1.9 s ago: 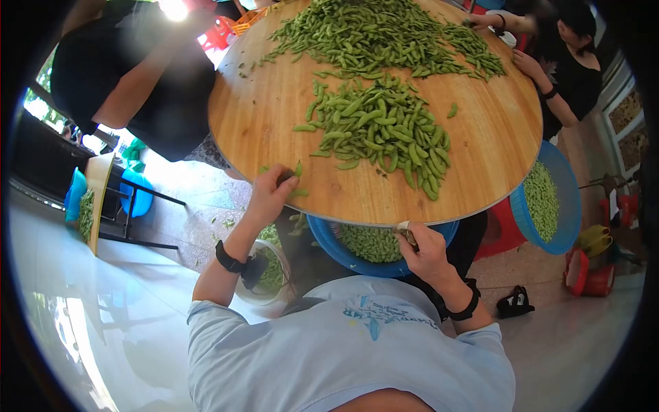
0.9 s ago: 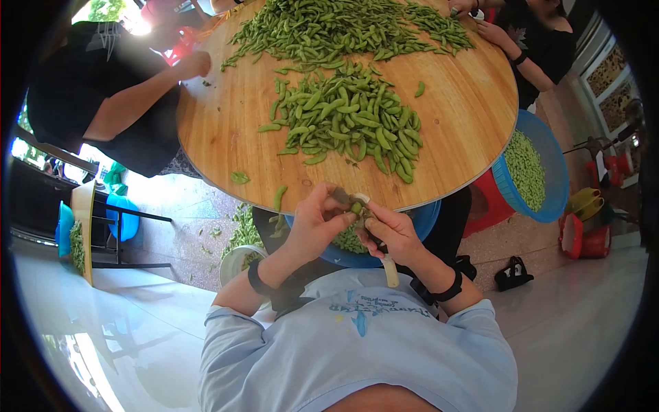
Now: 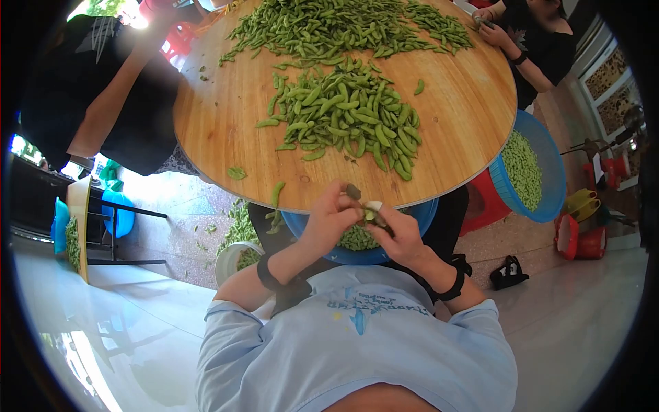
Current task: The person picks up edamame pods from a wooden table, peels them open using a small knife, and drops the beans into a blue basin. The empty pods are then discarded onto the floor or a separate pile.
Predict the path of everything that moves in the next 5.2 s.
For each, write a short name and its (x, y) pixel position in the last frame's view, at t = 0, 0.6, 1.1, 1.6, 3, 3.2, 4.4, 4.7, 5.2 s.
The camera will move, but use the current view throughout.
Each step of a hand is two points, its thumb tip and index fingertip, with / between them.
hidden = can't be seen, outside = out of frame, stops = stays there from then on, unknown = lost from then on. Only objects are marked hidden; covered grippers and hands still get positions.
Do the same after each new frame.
small knife with cream handle: (387, 233) (394, 242) (392, 258) (392, 257) (396, 253) (390, 242) (396, 253) (397, 249) (384, 223)
green edamame pod: (313, 156) (313, 156) (313, 156) (313, 156) (315, 155) (343, 178) (368, 207) (371, 207) (372, 211)
left hand: (359, 212)/(358, 198) (361, 222)/(367, 206) (359, 218)/(361, 215) (358, 219)/(361, 215) (312, 160)/(311, 149) (335, 185)/(334, 174) (360, 211)/(359, 203) (359, 213)/(364, 207) (363, 223)/(366, 212)
right hand: (370, 224)/(368, 206) (388, 217)/(378, 209) (377, 228)/(363, 206) (377, 225)/(364, 209) (379, 223)/(367, 210) (382, 209)/(367, 193) (385, 213)/(367, 204) (384, 214)/(369, 205) (373, 220)/(378, 200)

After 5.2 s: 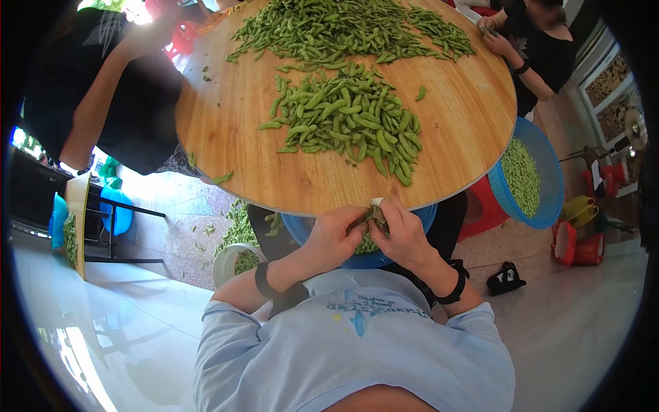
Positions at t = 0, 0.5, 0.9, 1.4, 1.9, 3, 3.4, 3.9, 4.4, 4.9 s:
small knife with cream handle: (384, 228) (375, 234) (377, 228) (380, 249) (387, 245) (392, 246) (397, 227) (384, 235) (386, 237) (389, 247)
green edamame pod: (287, 150) (287, 150) (287, 147) (356, 202) (365, 202) (367, 202) (372, 210) hidden hidden hidden
green edamame pod: hidden hidden hidden hidden hidden hidden hidden hidden (330, 154) (368, 194)
left hand: (363, 227)/(366, 216) (264, 228)/(269, 217) (286, 155)/(289, 143) (350, 202)/(351, 205) (353, 199)/(359, 197) (360, 199)/(364, 198) (367, 213)/(366, 205) (281, 157)/(281, 144) (327, 164)/(329, 156) (357, 200)/(359, 202)
right hand: (373, 224)/(378, 205) (372, 237)/(372, 223) (370, 232)/(368, 217) (369, 212)/(353, 190) (373, 214)/(356, 200) (384, 207)/(369, 196) (379, 212)/(378, 202) (370, 234)/(366, 213) (378, 205)/(366, 181) (379, 210)/(359, 191)

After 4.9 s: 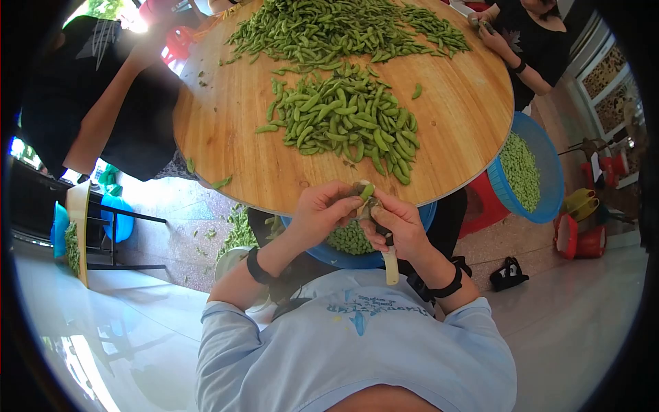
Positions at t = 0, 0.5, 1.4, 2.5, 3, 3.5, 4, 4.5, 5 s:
small knife with cream handle: (388, 246) (395, 250) (390, 244) (375, 222) (383, 246) (388, 247) (392, 250) (390, 241) (387, 218)
green edamame pod: (268, 129) (268, 129) (268, 129) (267, 128) (351, 190) (364, 197) (364, 201) (369, 198) (370, 217)
left hand: (356, 200)/(357, 203) (351, 207)/(359, 206) (360, 206)/(364, 199) (257, 132)/(259, 126) (339, 198)/(346, 196) (351, 202)/(362, 196) (358, 210)/(357, 199) (361, 211)/(367, 209) (364, 230)/(364, 226)
right hand: (377, 210)/(358, 191) (379, 214)/(363, 209) (377, 214)/(368, 196) (368, 227)/(364, 204) (372, 208)/(353, 191) (376, 211)/(360, 192) (382, 206)/(367, 201) (373, 214)/(366, 195) (377, 215)/(377, 202)

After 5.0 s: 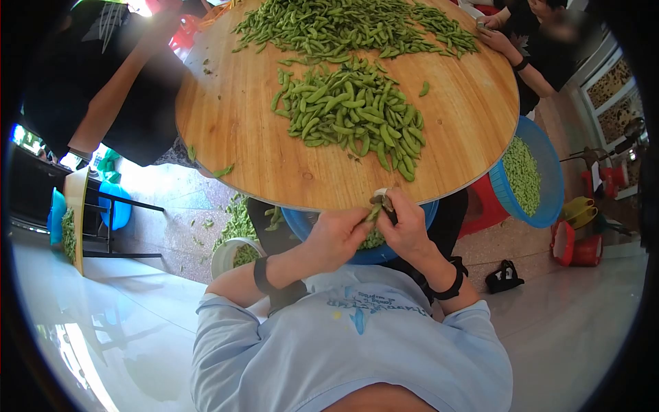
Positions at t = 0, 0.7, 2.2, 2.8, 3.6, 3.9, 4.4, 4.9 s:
small knife with cream handle: (391, 214) (397, 218) (369, 232) (379, 220) (396, 248) (398, 248) (397, 249) (398, 229)
green edamame pod: (374, 212) (377, 216) (341, 227) hidden hidden hidden hidden hidden
green edamame pod: hidden hidden hidden (300, 132) (374, 195) (375, 200) (373, 197) (382, 197)
left hand: (368, 226)/(368, 222) (367, 233)/(372, 215) (333, 241)/(335, 224) (306, 140)/(302, 131) (364, 203)/(368, 197) (361, 203)/(367, 195) (366, 207)/(365, 196) (369, 204)/(372, 199)
right hand: (381, 211)/(382, 197) (391, 217)/(390, 202) (352, 229)/(356, 218) (376, 219)/(365, 212) (386, 213)/(371, 188) (385, 214)/(370, 192) (387, 205)/(372, 200) (382, 207)/(382, 185)

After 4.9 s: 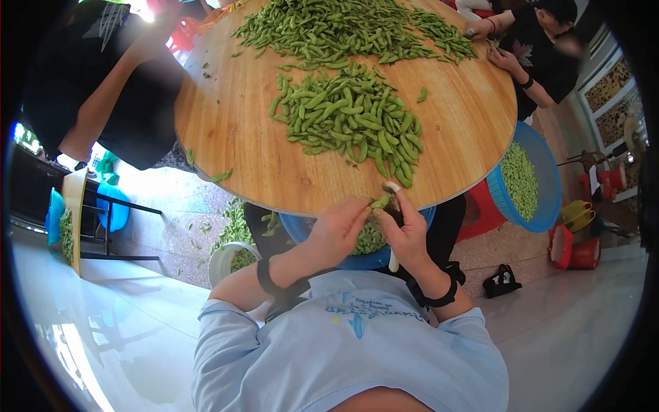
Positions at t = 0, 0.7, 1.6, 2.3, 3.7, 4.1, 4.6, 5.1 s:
small knife with cream handle: (395, 235) (381, 233) (383, 243) (390, 252) (392, 250) (392, 225) (392, 229) (401, 239)
green edamame pod: (380, 203) (369, 231) hidden hidden hidden hidden hidden hidden
green edamame pod: (315, 150) (315, 150) (315, 150) (304, 168) (369, 214) (374, 210) hidden hidden
left hand: (366, 210)/(369, 205) (360, 236)/(361, 232) (293, 216)/(296, 204) (305, 169)/(299, 158) (357, 206)/(363, 206) (367, 208)/(369, 212) (305, 208)/(300, 203) (362, 161)/(359, 152)
right hand: (379, 213)/(379, 192) (377, 235)/(377, 223) (375, 243)/(375, 233) (378, 228)/(367, 210) (380, 229)/(365, 203) (372, 226)/(374, 203) (375, 233)/(376, 215) (392, 215)/(382, 194)

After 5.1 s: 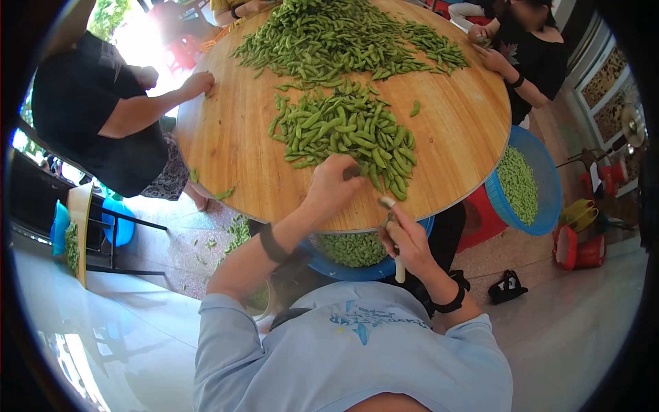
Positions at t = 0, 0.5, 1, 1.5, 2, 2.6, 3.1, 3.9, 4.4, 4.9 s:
small knife with cream handle: (396, 250) (385, 258) (390, 262) (393, 267) (392, 262) (404, 262) (405, 239) (388, 262) (377, 263) (380, 264)
green edamame pod: (361, 172) (369, 208) (370, 224) (368, 222) (371, 221) (365, 233) (376, 231) hidden hidden hidden
green edamame pod: hidden hidden hidden hidden hidden hidden hidden (297, 160) (351, 214) (359, 215)
left hand: (357, 177)/(354, 168) (363, 211)/(363, 207) (359, 222)/(362, 217) (362, 232)/(359, 219) (361, 219)/(366, 223) (366, 234)/(375, 236) (369, 239)/(374, 225) (294, 168)/(292, 158) (343, 225)/(343, 218) (350, 224)/(352, 220)
right hand: (387, 227)/(376, 207) (377, 226)/(367, 201) (381, 230)/(366, 217) (382, 228)/(370, 224) (385, 229)/(371, 220) (384, 248)/(378, 224) (386, 235)/(389, 226) (378, 235)/(366, 224) (368, 228)/(351, 210) (369, 233)/(353, 213)

